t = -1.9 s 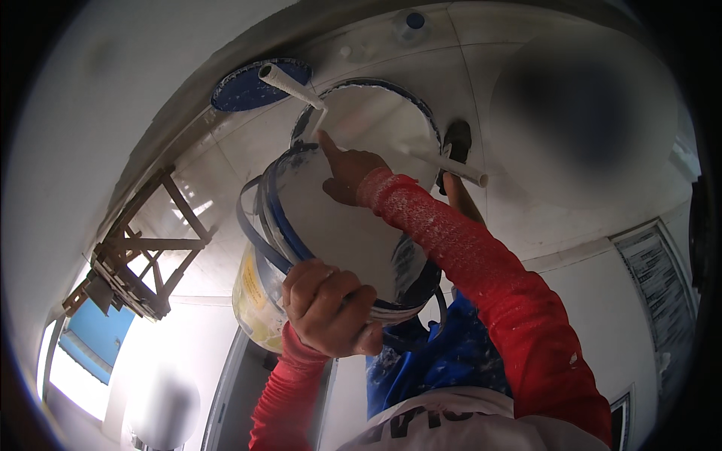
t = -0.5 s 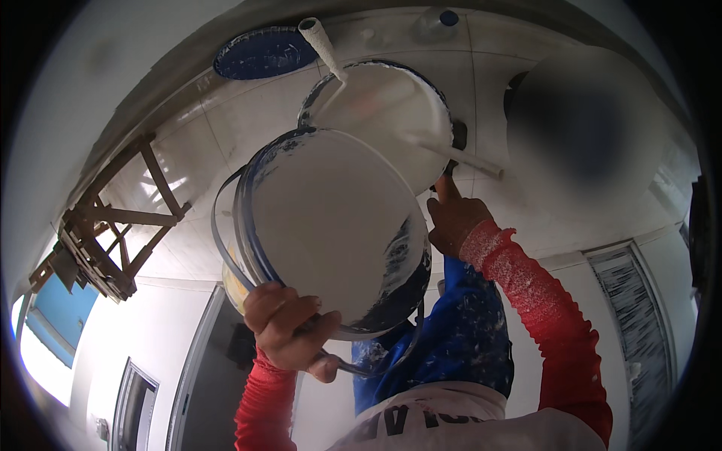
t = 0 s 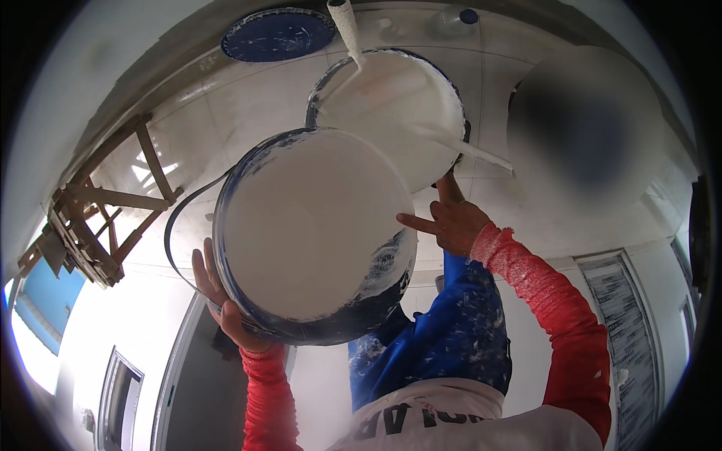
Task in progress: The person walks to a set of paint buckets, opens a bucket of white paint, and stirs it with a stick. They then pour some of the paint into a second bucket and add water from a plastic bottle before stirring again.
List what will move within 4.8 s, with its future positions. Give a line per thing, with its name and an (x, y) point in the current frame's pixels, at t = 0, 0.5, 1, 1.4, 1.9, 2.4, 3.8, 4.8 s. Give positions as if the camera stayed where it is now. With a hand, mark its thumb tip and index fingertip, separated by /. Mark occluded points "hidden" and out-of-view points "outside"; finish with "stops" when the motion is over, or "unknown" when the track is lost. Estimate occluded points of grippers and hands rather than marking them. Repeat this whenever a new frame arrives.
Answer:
blue bucket of white paint with carrying handle: (314, 235) (309, 238) (306, 239) (304, 240) (297, 244) (290, 246) (301, 239) (300, 243)
left hand: (224, 304)/(199, 249) (218, 294)/(222, 245) (213, 292)/(222, 251) (218, 293)/(227, 254) (216, 290)/(225, 248) (213, 286)/(223, 245) (215, 275)/(228, 260) (219, 287)/(237, 264)
right hand: (441, 216)/(400, 215) (408, 198)/(385, 152) (399, 207)/(394, 176) (425, 258)/(412, 225) (434, 214)/(386, 204) (430, 163)/(372, 159) (422, 306)/(393, 265) (428, 289)/(401, 255)

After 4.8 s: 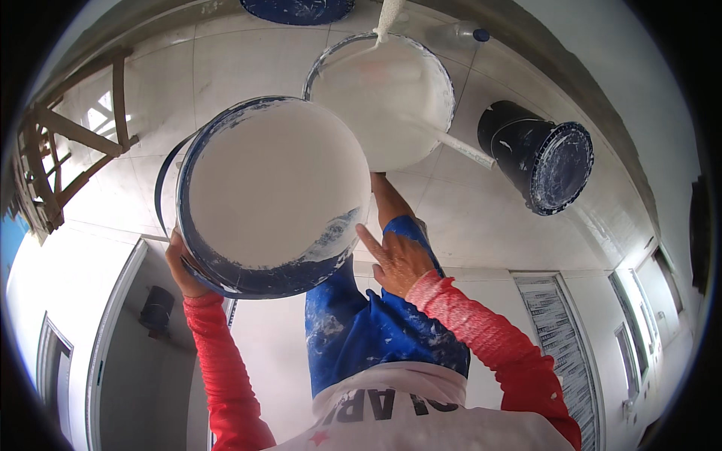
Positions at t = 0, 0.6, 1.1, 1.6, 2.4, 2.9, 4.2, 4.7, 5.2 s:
blue bucket of white paint with carrying handle: (274, 196) (176, 132) (198, 140) (199, 132) stops
clear plastic water bottle: (403, 22) (403, 22) hidden hidden (440, 166) (271, 244) (215, 145) (240, 99) (234, 97)
left hand: (171, 239)/(193, 216) (145, 212)/(158, 194) (221, 192)/(233, 166) (264, 211)/(274, 201) (460, 209)/(455, 132) (256, 289)/(184, 253) (155, 218)/(161, 235) (185, 246)/(187, 260) (211, 252)/(212, 263)
right hand: (384, 268)/(364, 229) (434, 31)/(428, 17) (405, 21)/(383, 7) (408, 22)/(399, 4) (488, 242)/(579, 156) (243, 268)/(246, 197) (192, 173)/(201, 125) (214, 127)/(231, 91) (205, 126)/(224, 87)

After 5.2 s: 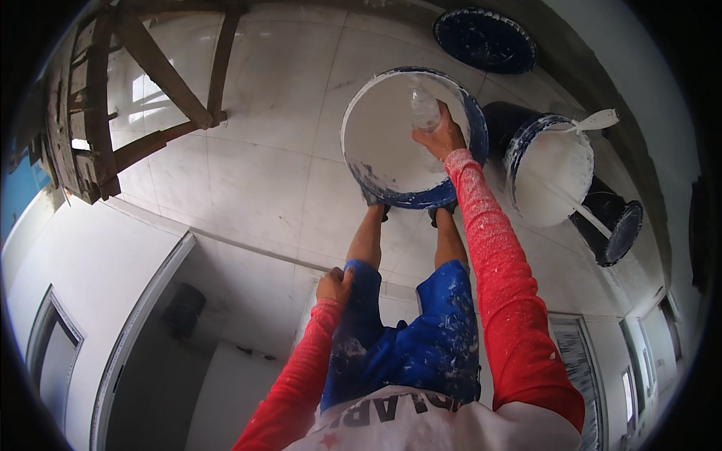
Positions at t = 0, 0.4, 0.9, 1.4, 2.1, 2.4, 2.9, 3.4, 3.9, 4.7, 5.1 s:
clear plastic water bottle: (425, 112) (419, 115) (408, 123) (395, 146) (412, 121) (438, 121) (435, 123) (406, 125) (396, 156) (444, 128) (426, 128)
right hand: (414, 133)/(436, 100) (409, 136)/(427, 98) (405, 144)/(413, 105) (407, 163)/(396, 128) (411, 139)/(414, 99) (424, 130)/(441, 94) (423, 133)/(441, 98) (408, 143)/(411, 105) (413, 172)/(400, 139) (429, 134)/(455, 109) (415, 136)/(431, 100)

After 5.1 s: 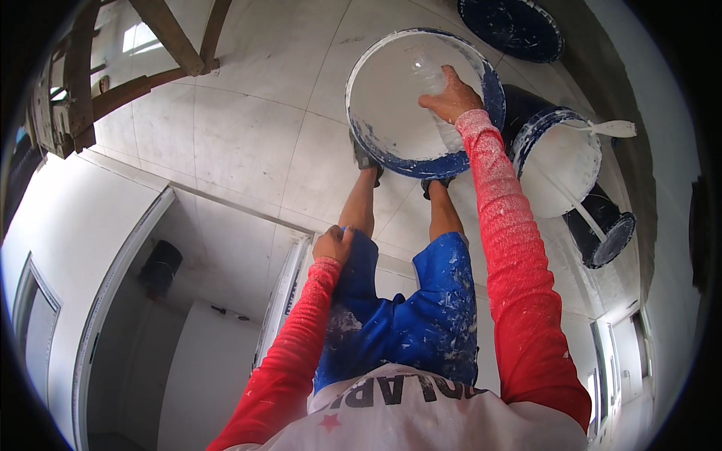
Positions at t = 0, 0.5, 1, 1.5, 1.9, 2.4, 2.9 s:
clear plastic water bottle: (438, 96) (402, 129) (446, 93) (428, 98) (412, 135) (438, 153) (480, 182)
left hand: (351, 226)/(340, 238) (351, 226)/(341, 238) (351, 224)/(341, 236) (350, 224)/(340, 236) (350, 224)/(341, 237) (354, 216)/(345, 227) (390, 225)/(377, 219)
right hand: (425, 102)/(446, 68) (420, 140)/(404, 108) (431, 98)/(453, 66) (413, 103)/(435, 71) (435, 149)/(419, 120) (423, 153)/(453, 113) (457, 176)/(497, 126)

